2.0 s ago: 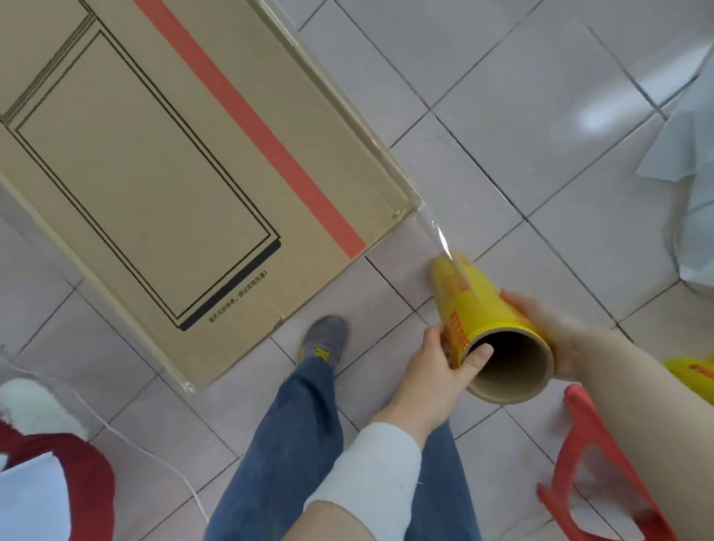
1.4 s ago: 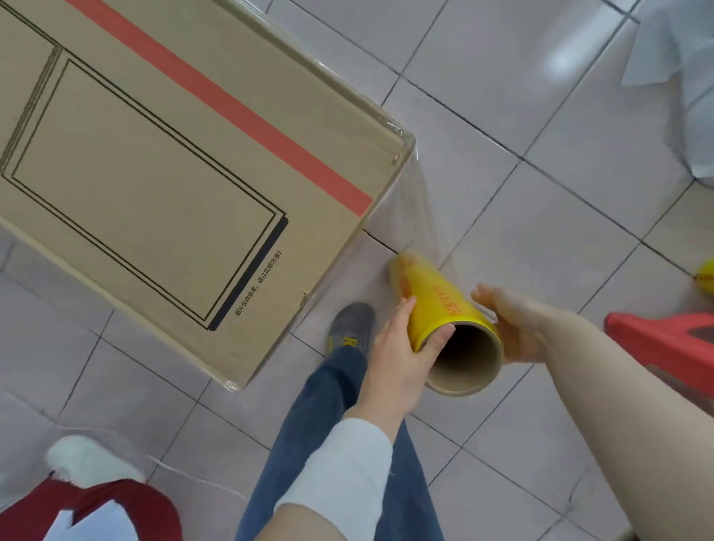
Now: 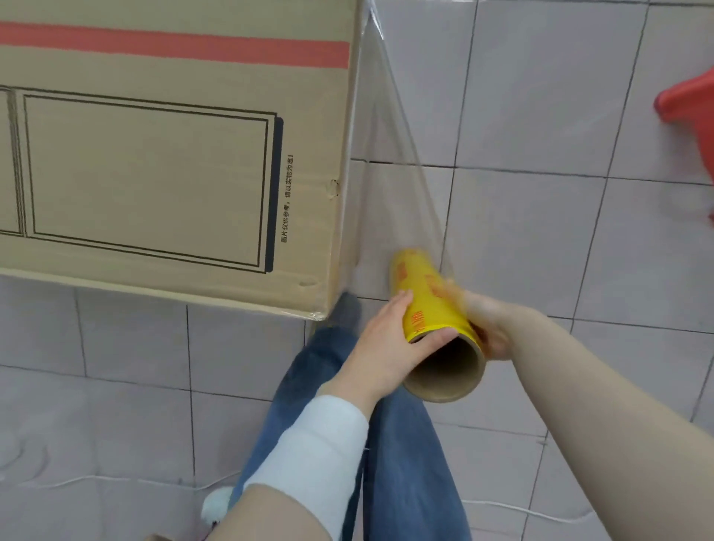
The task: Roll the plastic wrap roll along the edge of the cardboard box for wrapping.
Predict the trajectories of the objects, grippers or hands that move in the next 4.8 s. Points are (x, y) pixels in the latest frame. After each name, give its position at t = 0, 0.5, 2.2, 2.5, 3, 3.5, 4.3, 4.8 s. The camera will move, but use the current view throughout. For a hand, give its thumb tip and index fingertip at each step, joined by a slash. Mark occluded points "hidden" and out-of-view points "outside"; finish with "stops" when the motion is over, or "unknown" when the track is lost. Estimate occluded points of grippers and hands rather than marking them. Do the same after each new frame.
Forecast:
yellow plastic wrap roll: (433, 321) (407, 358) (428, 430) (377, 439) (311, 437) (257, 431) (154, 413) (116, 377)
left hand: (448, 323)/(409, 279) (384, 395)/(377, 369) (433, 456)/(424, 386) (375, 475)/(365, 405) (304, 494)/(318, 407) (217, 466)/(230, 420) (95, 457)/(141, 391) (65, 405)/(115, 349)
right hand: (436, 279)/(424, 317) (412, 322)/(399, 355) (452, 394)/(418, 412) (391, 395)/(383, 410) (336, 389)/(337, 403) (285, 395)/(283, 401) (193, 387)/(171, 391) (164, 384)/(156, 378)

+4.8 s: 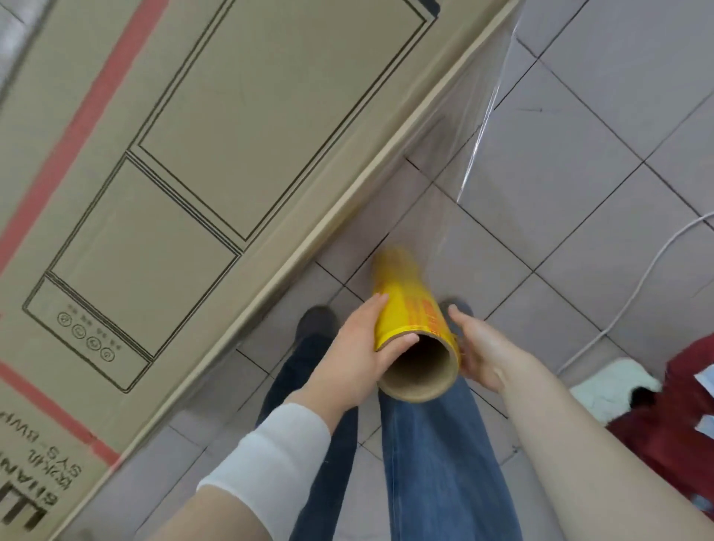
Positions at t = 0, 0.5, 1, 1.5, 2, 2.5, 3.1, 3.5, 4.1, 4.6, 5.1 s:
yellow plastic wrap roll: (411, 320) (359, 348) (334, 376) (286, 412) (244, 443) (234, 447) (222, 490) (193, 510) (175, 525) outside outside
left hand: (419, 333)/(389, 286) (361, 379)/(329, 309) (312, 400)/(306, 357) (283, 442)/(296, 377) (212, 492)/(212, 444) (212, 473)/(228, 427) (209, 537)/(231, 462) outside/(160, 507) outside/(160, 506) outside/(121, 533) outside
right hand: (444, 302)/(428, 320) (378, 313)/(355, 347) (368, 360)/(350, 377) (308, 367)/(299, 388) (268, 406)/(257, 424) (288, 425)/(273, 427) (247, 447)/(250, 446) (226, 481)/(206, 485) (220, 497)/(217, 493) (155, 518)/(160, 514) (150, 537)/(130, 534)

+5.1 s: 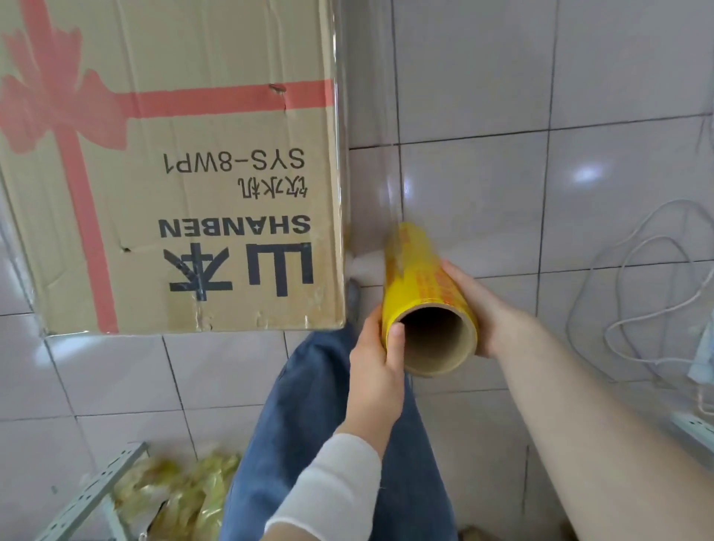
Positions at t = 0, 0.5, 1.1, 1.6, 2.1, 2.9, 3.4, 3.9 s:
yellow plastic wrap roll: (425, 298) (419, 346) (376, 375) (366, 398) (314, 424) (244, 451) (212, 432) (165, 422)
left hand: (398, 315)/(393, 294) (436, 357)/(411, 304) (372, 404)/(347, 342) (366, 415)/(350, 365) (313, 444)/(322, 392) (232, 476)/(243, 402) (180, 448)/(196, 405) (158, 454)/(202, 376)
right hand: (432, 262)/(410, 296) (418, 305)/(410, 333) (379, 334)/(369, 366) (387, 377)/(365, 397) (328, 385)/(314, 413) (268, 419)/(248, 440) (248, 411)/(215, 410) (210, 399)/(177, 397)

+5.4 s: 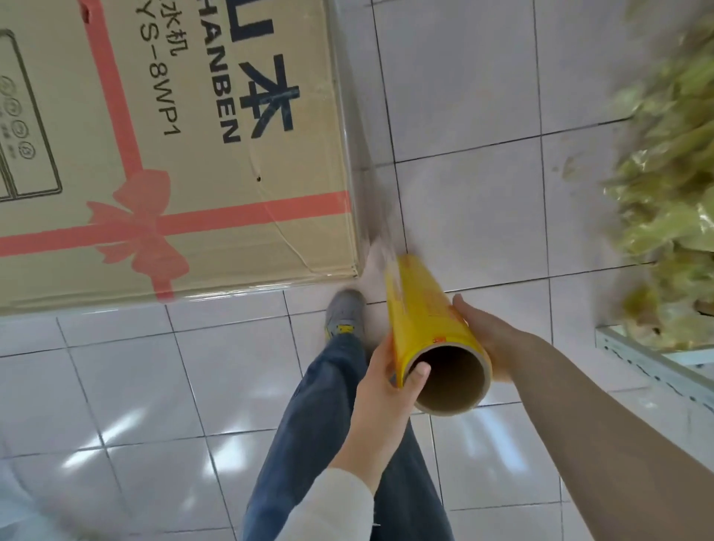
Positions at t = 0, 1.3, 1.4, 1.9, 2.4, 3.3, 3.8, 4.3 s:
yellow plastic wrap roll: (434, 331) (338, 398) (326, 406) (256, 393) (195, 411) (113, 401) (72, 415) (37, 420)
left hand: (431, 349)/(409, 332) (331, 444)/(313, 368) (327, 440)/(323, 380) (223, 402)/(233, 368) (166, 464)/(204, 396) (68, 436)/(121, 378) (18, 444)/(48, 389) outside/(26, 393)
right hand: (448, 295)/(436, 324) (351, 359)/(348, 381) (342, 367)/(336, 389) (293, 372)/(277, 382) (241, 375)/(229, 385) (169, 385)/(154, 389) (117, 399)/(117, 399) (89, 418)/(68, 412)

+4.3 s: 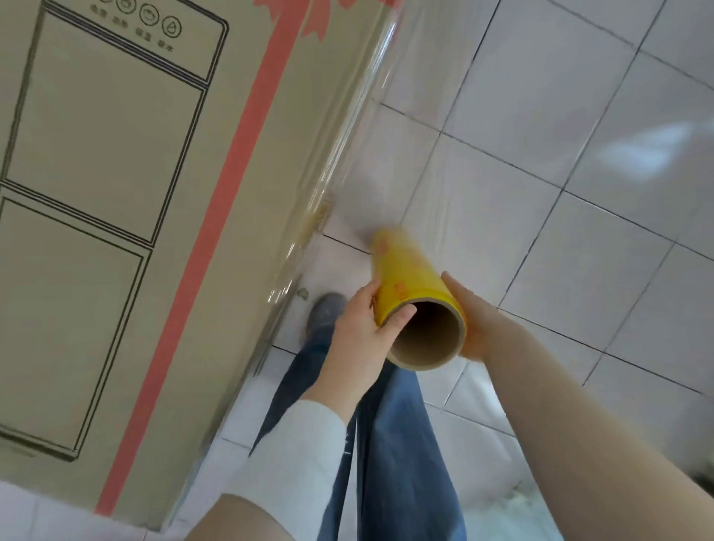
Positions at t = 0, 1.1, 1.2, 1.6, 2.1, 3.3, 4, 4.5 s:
yellow plastic wrap roll: (415, 298) (370, 393) (358, 402) (339, 409) (321, 440) (261, 503) outside outside
left hand: (412, 301)/(386, 273) (365, 420)/(345, 381) (363, 434)/(334, 361) (329, 427)/(316, 381) (324, 482)/(295, 401) (247, 522)/(252, 487) outside/(240, 519) outside
right hand: (441, 273)/(418, 303) (392, 361)/(373, 383) (372, 366)/(365, 385) (364, 366)/(359, 383) (343, 398)/(327, 414) (308, 468)/(303, 467) (270, 484)/(261, 483) (255, 509)/(249, 516)

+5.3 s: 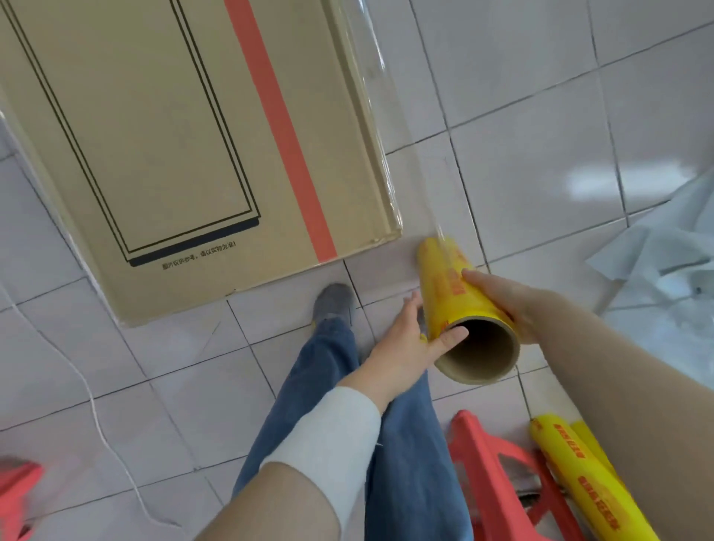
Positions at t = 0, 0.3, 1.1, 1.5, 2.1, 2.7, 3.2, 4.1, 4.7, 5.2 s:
yellow plastic wrap roll: (463, 309) (435, 320) (360, 361) (328, 368) (278, 386) (221, 397) (178, 405) (90, 352) (41, 298) outside
left hand: (467, 325)/(426, 288) (443, 322)/(414, 285) (364, 365)/(351, 314) (302, 398)/(307, 374) (268, 400)/(268, 351) (204, 418)/(233, 354) (109, 432)/(148, 396) (36, 363)/(79, 330) (5, 313)/(66, 281) outside/(35, 255)
right hand: (459, 273)/(457, 306) (448, 281)/(441, 310) (390, 330)/(369, 351) (354, 345)/(336, 367) (315, 371)/(301, 381) (257, 368)/(236, 380) (222, 377)/(203, 386) (136, 349)/(100, 345) (87, 311)/(61, 299) (61, 257)/(30, 248)

